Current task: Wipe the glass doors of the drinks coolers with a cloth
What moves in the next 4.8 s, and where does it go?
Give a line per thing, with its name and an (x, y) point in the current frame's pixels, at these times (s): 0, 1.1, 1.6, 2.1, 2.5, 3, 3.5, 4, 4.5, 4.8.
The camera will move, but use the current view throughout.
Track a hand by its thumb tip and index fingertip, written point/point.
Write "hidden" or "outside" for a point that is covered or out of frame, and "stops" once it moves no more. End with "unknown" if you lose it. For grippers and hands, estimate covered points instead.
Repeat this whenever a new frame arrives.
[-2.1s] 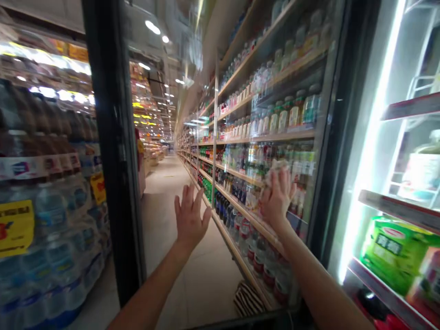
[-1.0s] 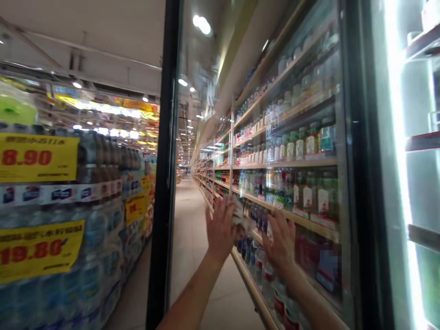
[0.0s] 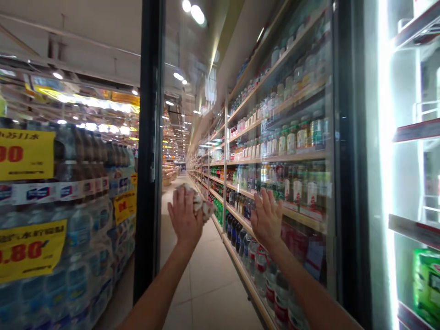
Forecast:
white patterned cleaning cloth: (196, 203) (228, 220) (205, 210) (218, 213) (206, 200) (212, 202) (213, 202) (245, 193) (275, 184) (273, 190)
left hand: (208, 211)/(204, 195) (220, 218)/(222, 199) (213, 217)/(213, 198) (212, 212)/(212, 192) (212, 207)/(209, 187) (213, 207)/(211, 187) (218, 206)/(218, 187) (233, 205)/(231, 184) (221, 217)/(219, 197) (223, 215)/(219, 196)
right hand: (254, 210)/(256, 193) (255, 210)/(255, 193) (255, 210)/(256, 193) (256, 210)/(257, 192) (262, 202)/(264, 185) (262, 203)/(264, 185) (262, 203)/(263, 185) (233, 211)/(228, 192) (261, 195)/(261, 181) (260, 202)/(259, 188)

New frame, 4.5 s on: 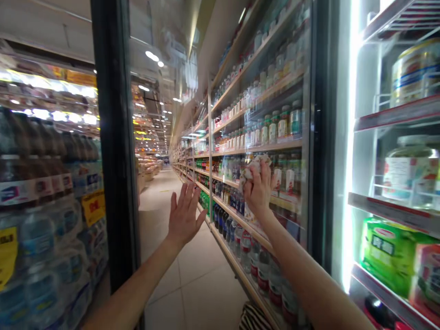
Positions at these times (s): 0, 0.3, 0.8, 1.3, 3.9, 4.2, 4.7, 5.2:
white patterned cleaning cloth: (255, 172) (253, 178) (257, 183) (289, 170) hidden (272, 184) (254, 210) (283, 201)
left hand: (203, 207)/(199, 188) (205, 206)/(200, 187) (205, 208)/(201, 189) (203, 207)/(201, 188) (203, 214)/(201, 193) (203, 216)/(202, 194) (199, 220)/(201, 198) (199, 222)/(200, 203)
right hand: (242, 184)/(242, 170) (241, 190)/(240, 177) (262, 189)/(258, 176) (278, 179)/(278, 166) (275, 228)/(281, 218) (255, 211)/(254, 192) (258, 217)/(257, 201) (262, 222)/(265, 205)

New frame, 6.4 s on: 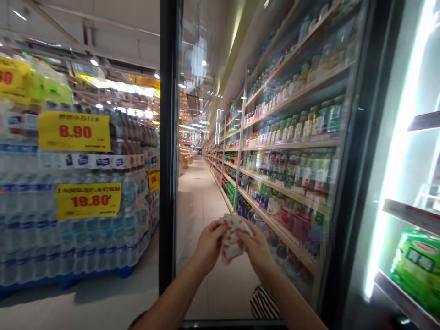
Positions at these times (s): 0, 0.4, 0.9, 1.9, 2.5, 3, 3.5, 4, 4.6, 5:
white patterned cleaning cloth: (232, 237) (208, 223) (217, 222) (234, 196) (289, 194) (300, 193) (325, 179) (280, 166) (272, 158) (241, 165)
left hand: (225, 224)/(224, 222) (192, 212)/(194, 196) (193, 213)/(195, 196) (207, 212)/(212, 197) (227, 207)/(226, 190) (229, 206)/(227, 190) (238, 189)/(240, 173) (237, 190)/(239, 174) (213, 169)/(210, 153) (212, 172)/(210, 155)
right hand: (242, 225)/(239, 212) (214, 235)/(205, 222) (220, 227)/(213, 214) (236, 208)/(227, 195) (274, 206)/(277, 190) (297, 200)/(303, 184) (303, 185)/(312, 170) (286, 175)/(286, 159) (271, 169)/(269, 156) (249, 172)/(243, 158)

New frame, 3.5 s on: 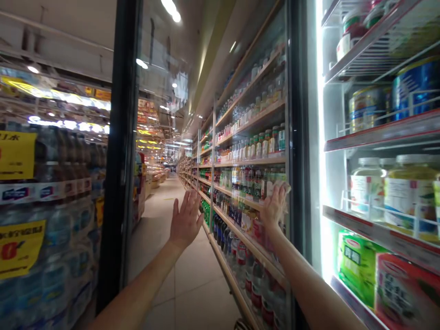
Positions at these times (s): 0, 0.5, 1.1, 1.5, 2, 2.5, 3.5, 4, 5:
white patterned cleaning cloth: (279, 192) (241, 184) (233, 177) (204, 186) (214, 162) (164, 179) (193, 198) (205, 229) (245, 209)
left hand: (202, 211)/(202, 195) (200, 213)/(201, 196) (173, 193)/(169, 175) (171, 196)/(168, 178) (154, 202)/(149, 182) (144, 194)/(138, 174) (143, 221)/(140, 200) (180, 240)/(181, 220) (189, 240)/(184, 222)
right hand: (263, 200)/(268, 185) (248, 192)/(246, 176) (234, 188)/(230, 175) (212, 193)/(205, 178) (202, 183)/(199, 167) (172, 191)/(158, 177) (190, 222)/(180, 209) (210, 235)/(200, 225) (239, 229)/(235, 213)

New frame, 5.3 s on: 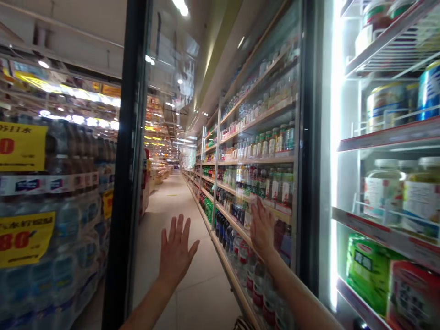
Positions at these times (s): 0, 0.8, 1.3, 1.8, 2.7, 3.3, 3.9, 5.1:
white patterned cleaning cloth: (257, 206) (261, 217) (243, 217) (225, 212) (153, 246) (177, 235) (209, 231) (290, 164)
left hand: (196, 236)/(190, 217) (195, 238)/(191, 218) (188, 245)/(189, 227) (171, 252)/(170, 232) (123, 282)/(123, 257) (140, 265)/(140, 241) (175, 238)/(175, 218) (188, 174)/(184, 157)
right hand: (252, 226)/(250, 210) (253, 227)/(255, 212) (234, 229)/(232, 212) (218, 234)/(214, 217) (149, 270)/(138, 257) (180, 259)/(166, 247) (213, 238)/(202, 227) (275, 170)/(280, 158)

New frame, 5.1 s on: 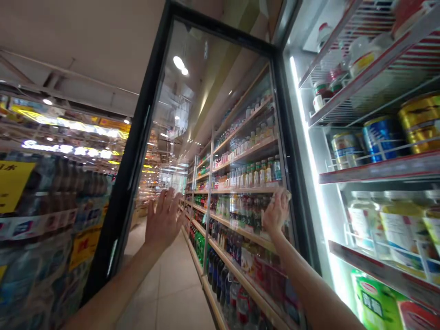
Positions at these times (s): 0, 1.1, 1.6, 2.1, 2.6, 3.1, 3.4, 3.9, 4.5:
white patterned cleaning cloth: (282, 197) (240, 187) (217, 198) (206, 219) (247, 202) (257, 223) (250, 220) (237, 217) (214, 228)
left hand: (184, 212)/(181, 194) (183, 204)/(179, 188) (183, 205)/(179, 189) (184, 205)/(179, 189) (186, 213)/(183, 195) (193, 231)/(193, 211) stops
right hand: (269, 204)/(272, 191) (231, 200)/(229, 186) (218, 214)/(210, 200) (214, 227)/(203, 215) (237, 219)/(233, 204) (259, 234)/(256, 218) (251, 233)/(248, 217) (235, 232)/(230, 215) (220, 240)/(212, 224)

